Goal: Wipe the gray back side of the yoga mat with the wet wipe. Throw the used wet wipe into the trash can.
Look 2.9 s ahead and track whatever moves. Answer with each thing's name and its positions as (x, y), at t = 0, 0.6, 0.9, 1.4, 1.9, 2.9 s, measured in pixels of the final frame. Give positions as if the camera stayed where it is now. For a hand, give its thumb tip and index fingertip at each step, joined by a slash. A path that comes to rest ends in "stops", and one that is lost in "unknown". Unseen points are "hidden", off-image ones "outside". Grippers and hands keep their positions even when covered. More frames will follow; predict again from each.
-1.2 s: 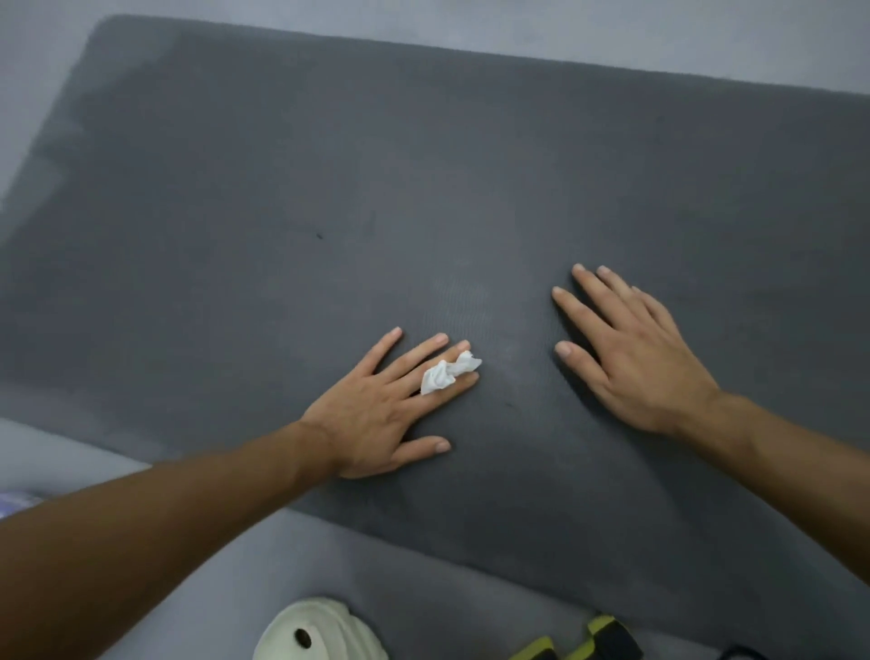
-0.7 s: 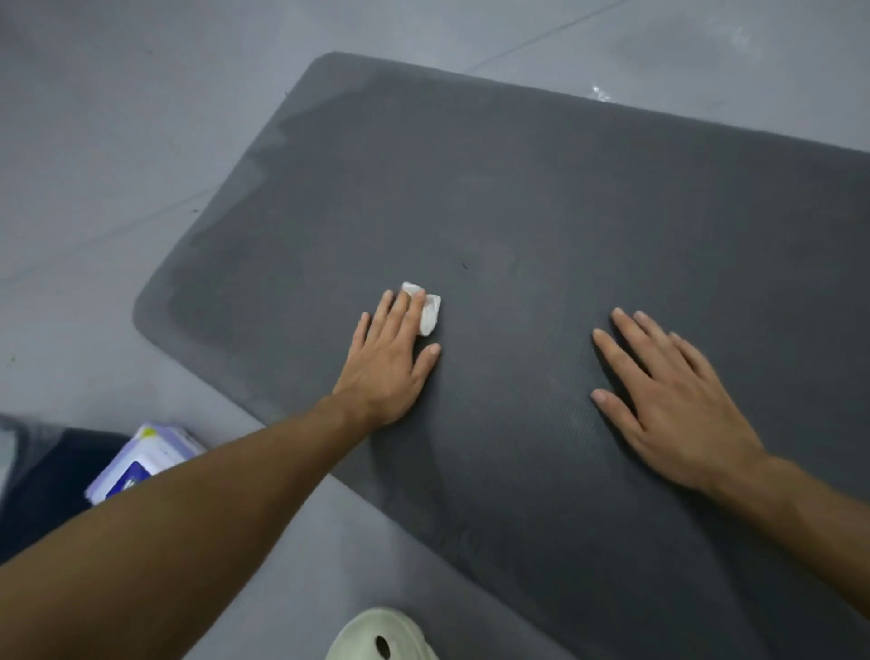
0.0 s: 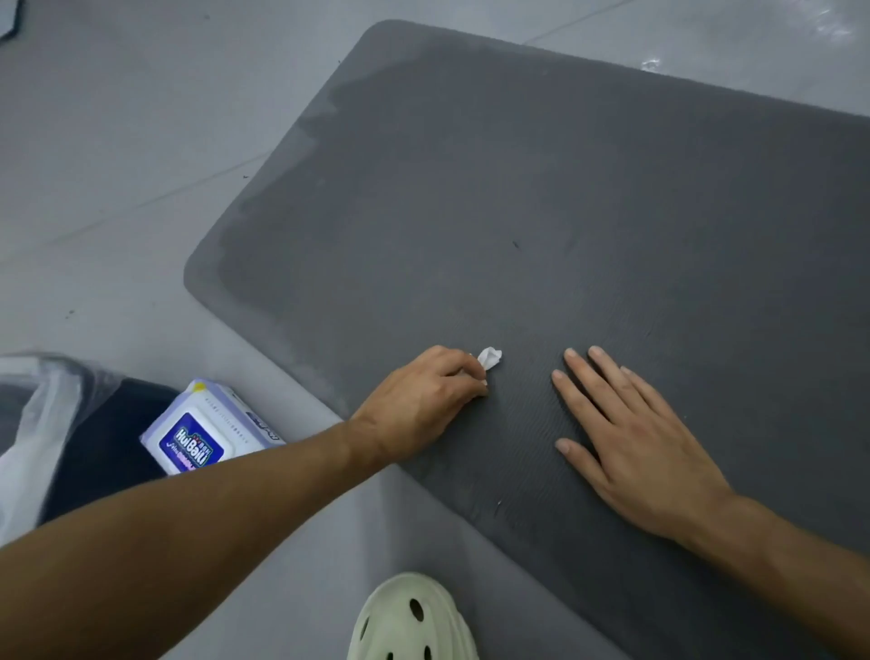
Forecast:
crumpled white wet wipe: (487, 361) (489, 438) (384, 331) (507, 452) (471, 354) (192, 221)
left hand: (466, 393)/(479, 384) (472, 464)/(491, 453) (391, 366)/(394, 329) (489, 542)/(516, 470) (454, 379)/(471, 325) (209, 214)/(213, 180)
right hand: (563, 436)/(566, 371) (554, 426)/(550, 365) (552, 404)/(554, 347) (551, 406)/(554, 347) (558, 371)/(559, 321) (379, 256)/(373, 249)

